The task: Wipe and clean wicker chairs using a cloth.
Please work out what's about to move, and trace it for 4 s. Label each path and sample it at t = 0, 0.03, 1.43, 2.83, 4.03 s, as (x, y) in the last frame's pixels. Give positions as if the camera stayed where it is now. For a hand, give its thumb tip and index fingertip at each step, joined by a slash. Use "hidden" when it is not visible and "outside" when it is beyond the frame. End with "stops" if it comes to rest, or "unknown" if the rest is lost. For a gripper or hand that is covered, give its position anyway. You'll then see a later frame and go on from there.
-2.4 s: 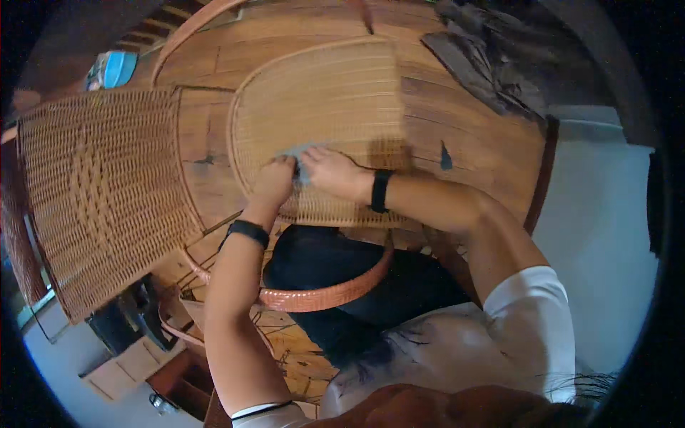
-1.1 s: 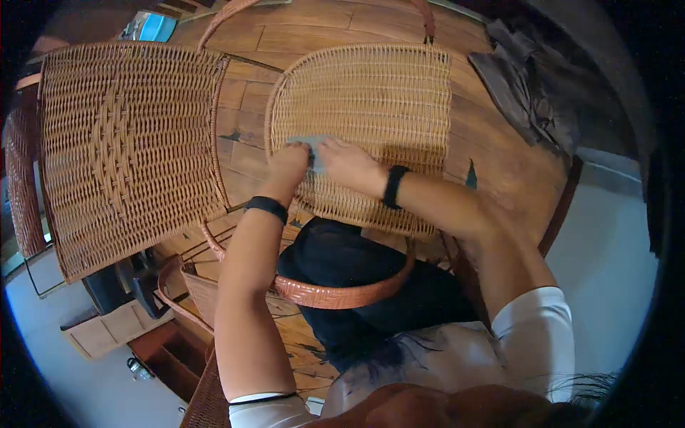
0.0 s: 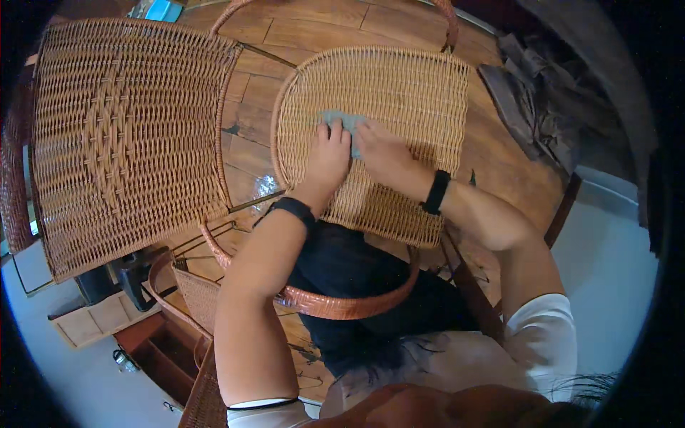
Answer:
small grey-green cloth: (345, 127) (343, 126) (300, 113) (308, 127) (333, 108)
left hand: (340, 144)/(341, 132) (340, 144)/(340, 132) (292, 134)/(292, 116) (313, 157)/(314, 154) (331, 139)/(335, 123)
right hand: (364, 152)/(360, 131) (362, 153)/(358, 132) (319, 127)/(315, 110) (316, 143)/(308, 136) (350, 105)/(339, 94)

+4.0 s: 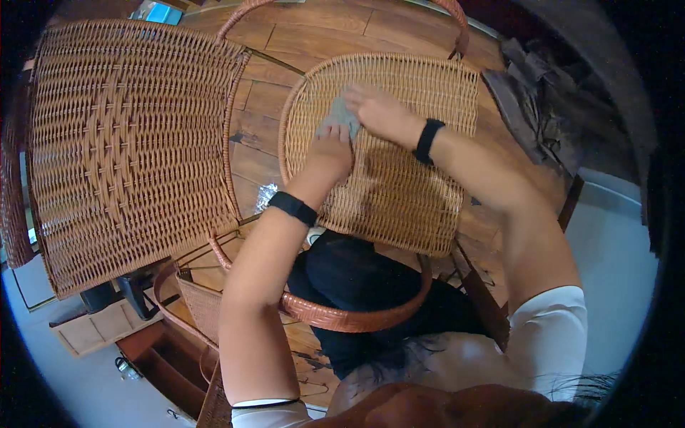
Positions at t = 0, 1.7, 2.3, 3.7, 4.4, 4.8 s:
small grey-green cloth: (341, 116) (406, 84) (360, 85) (390, 114) (390, 89) (413, 142)
left hand: (340, 148)/(343, 131) (383, 113)/(390, 88) (344, 100)/(342, 94) (371, 135)/(373, 124) (382, 107)/(378, 100) (392, 163)/(400, 150)
right hand: (359, 113)/(348, 102) (432, 92)/(421, 76) (378, 97)/(369, 79) (414, 135)/(405, 118) (406, 110)/(404, 87) (430, 167)/(425, 156)

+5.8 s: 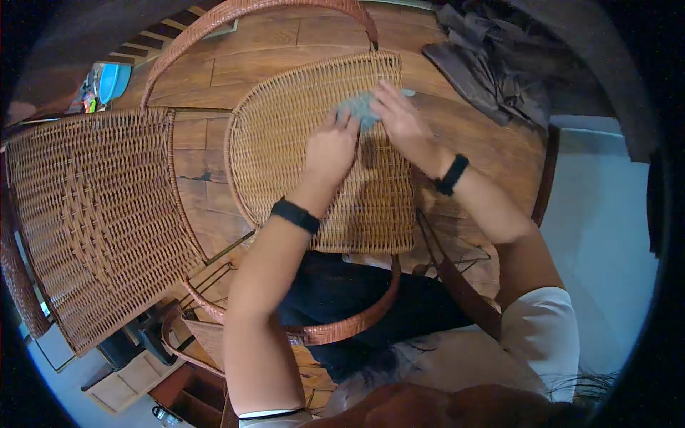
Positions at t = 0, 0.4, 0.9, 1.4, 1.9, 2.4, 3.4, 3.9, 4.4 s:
small grey-green cloth: (362, 108) (361, 102) (357, 89) (350, 147) (324, 131) (292, 122) (287, 160) (339, 201) (345, 180)
left hand: (348, 133)/(351, 119) (351, 125)/(351, 113) (347, 113)/(345, 103) (334, 171)/(336, 159) (317, 155)/(313, 148) (287, 145)/(286, 138) (285, 185)/(283, 182) (323, 220)/(325, 215) (328, 197)/(330, 187)
right hand: (387, 118)/(375, 103) (390, 113)/(377, 101) (382, 100)/(369, 85) (373, 157)/(363, 141) (348, 146)/(338, 130) (308, 129)/(303, 116) (303, 173)/(296, 159) (347, 213)/(338, 197) (360, 190)/(348, 174)

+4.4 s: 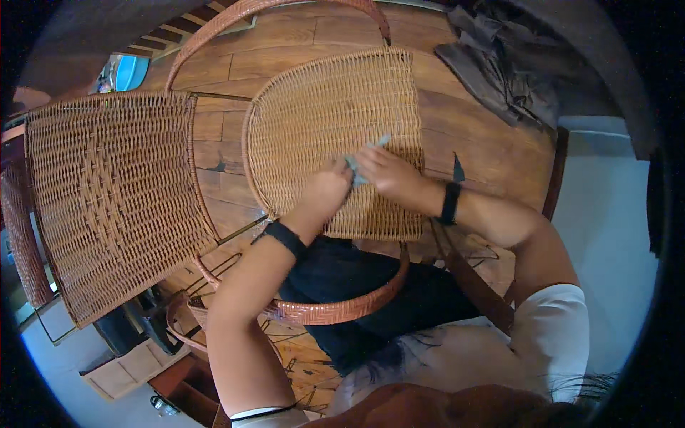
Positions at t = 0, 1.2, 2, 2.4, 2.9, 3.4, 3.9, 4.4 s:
small grey-green cloth: (359, 169) (386, 105) (395, 71) (401, 106) (405, 132) (408, 201) (403, 161) (401, 216)
left hand: (341, 185)/(344, 176) (380, 123)/(382, 114) (389, 95)/(392, 85) (386, 125)/(391, 115) (389, 158)/(398, 143) (390, 219)/(396, 208) (387, 175)/(393, 164) (382, 227)/(385, 222)
right hand: (373, 178)/(361, 162) (410, 112)/(399, 96) (414, 81)/(409, 64) (421, 127)/(416, 108) (419, 152)/(419, 132) (427, 216)/(417, 200) (418, 178)/(411, 159) (419, 230)/(408, 217)

